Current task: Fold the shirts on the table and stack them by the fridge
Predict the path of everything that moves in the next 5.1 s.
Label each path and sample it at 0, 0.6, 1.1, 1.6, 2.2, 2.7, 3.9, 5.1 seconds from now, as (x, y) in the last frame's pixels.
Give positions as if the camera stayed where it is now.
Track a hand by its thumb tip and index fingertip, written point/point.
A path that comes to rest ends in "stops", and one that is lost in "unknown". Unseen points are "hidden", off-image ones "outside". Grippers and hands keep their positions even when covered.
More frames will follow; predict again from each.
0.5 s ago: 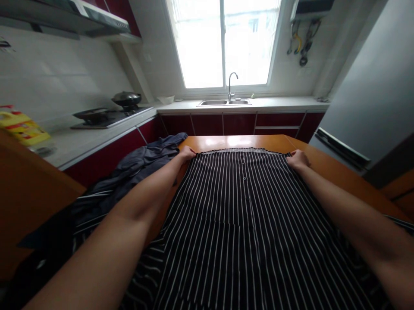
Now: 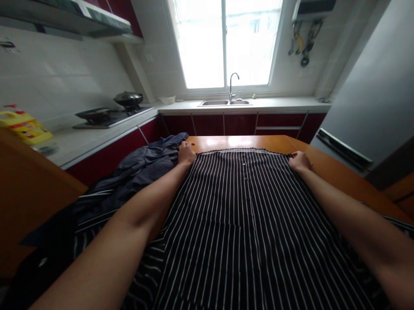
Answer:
black shirt with white stripes: (249, 232) (252, 229) (250, 230) (248, 231) (244, 231) (245, 233) (249, 251) outside
left hand: (195, 153)/(197, 146) (221, 164)/(219, 157) (211, 161)/(210, 155) (209, 176)/(208, 167) (242, 172)/(241, 163) (243, 166)/(240, 159) (248, 235)/(246, 207) outside
right hand: (291, 159)/(291, 155) (274, 157)/(277, 151) (265, 161)/(265, 154) (272, 170)/(272, 162) (260, 162)/(260, 154) (250, 155)/(254, 150) (256, 225)/(252, 203) outside

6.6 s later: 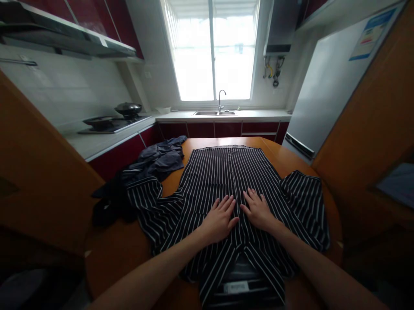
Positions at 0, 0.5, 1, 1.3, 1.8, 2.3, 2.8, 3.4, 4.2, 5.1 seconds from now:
black shirt with white stripes: (232, 205) (233, 200) (229, 197) (229, 197) (228, 196) (230, 195) (231, 197) (230, 199) (231, 198) (227, 200)
right hand: (242, 205)/(243, 193) (244, 199)/(244, 191) (287, 170)/(285, 166) (306, 179)/(313, 175) (314, 180)/(320, 178) (318, 180)/(317, 179) (291, 165)/(289, 161) (283, 169)/(279, 168) (277, 180)/(274, 179) (281, 178)/(275, 178)

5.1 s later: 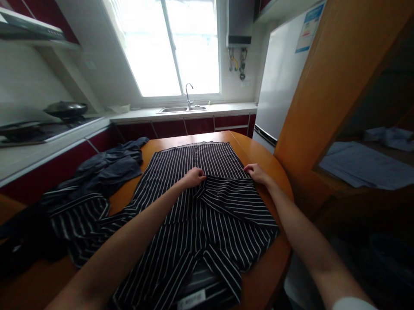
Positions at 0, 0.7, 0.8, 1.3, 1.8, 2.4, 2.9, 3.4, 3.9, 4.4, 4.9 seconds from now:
left hand: (205, 177)/(203, 179) (250, 209)/(253, 193) (253, 215)/(259, 198) (268, 253)/(282, 234) (241, 198)/(244, 187) (239, 196)/(242, 184) (218, 184)/(219, 176) (216, 194)/(217, 182) (216, 193)/(217, 181) (225, 206)/(233, 198) (230, 233)/(242, 223)
right hand: (247, 170)/(242, 171) (249, 169)/(243, 170) (249, 169)/(243, 170) (249, 169)/(243, 169) (249, 166)/(242, 164) (253, 183)/(255, 175) (237, 195)/(242, 182) (239, 202)/(240, 188) (242, 195)/(246, 183) (227, 246)/(230, 219) (241, 195)/(242, 182)

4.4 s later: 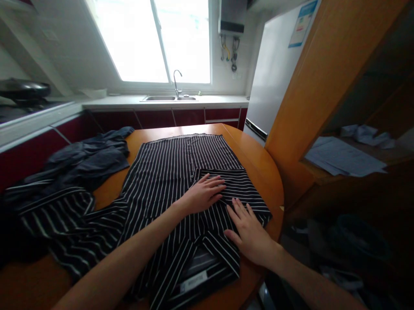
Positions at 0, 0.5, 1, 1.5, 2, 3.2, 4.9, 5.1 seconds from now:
left hand: (222, 196)/(229, 188) (226, 219)/(238, 210) (226, 221)/(239, 211) (226, 222)/(239, 212) (217, 184)/(220, 174) (201, 174)/(205, 168) (45, 214)/(31, 217) (42, 209)/(35, 210)
right hand: (224, 232)/(225, 207) (236, 185)/(236, 173) (244, 171)/(249, 165) (233, 168)/(235, 161) (244, 159)/(243, 157) (244, 159)/(242, 158) (246, 164)/(245, 160) (245, 161)/(244, 158)

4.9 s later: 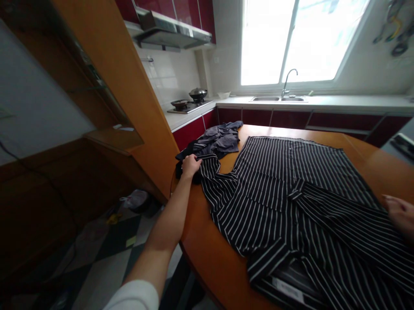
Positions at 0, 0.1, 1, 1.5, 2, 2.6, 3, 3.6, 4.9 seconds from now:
black shirt with white stripes: (285, 196) (285, 196) (294, 198) (291, 197) (295, 198) (295, 198) (292, 199) stops
left hand: (201, 159)/(197, 158) (202, 156)/(200, 155) (261, 181)/(265, 180) (244, 174)/(253, 173) (248, 200)/(260, 193) (232, 170)/(238, 164) (237, 167)/(240, 169) (238, 169)/(240, 168) (249, 177)/(247, 166)
right hand: (388, 201)/(383, 194) (391, 195)/(385, 190) (279, 186)/(276, 181) (286, 177)/(282, 171) (288, 177)/(285, 172) (287, 180)/(291, 172) (288, 181)/(288, 170) (287, 180)/(288, 169) (290, 192)/(294, 180)

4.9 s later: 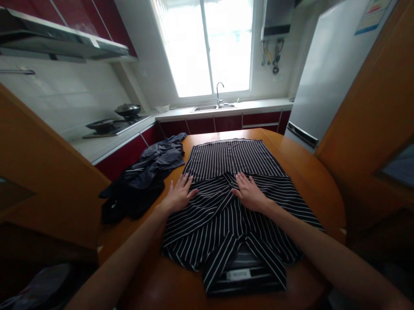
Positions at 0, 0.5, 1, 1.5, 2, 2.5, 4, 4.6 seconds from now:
left hand: (197, 189)/(195, 177) (230, 187)/(232, 175) (228, 184)/(229, 174) (227, 184)/(229, 175) (227, 185)/(228, 175) (223, 209)/(229, 193) (187, 185)/(187, 177) (184, 185)/(185, 186)
right hand: (232, 189)/(235, 176) (231, 195)/(232, 180) (241, 177)/(243, 166) (230, 195)/(229, 182) (231, 195)/(229, 182) (234, 193)/(229, 183) stops

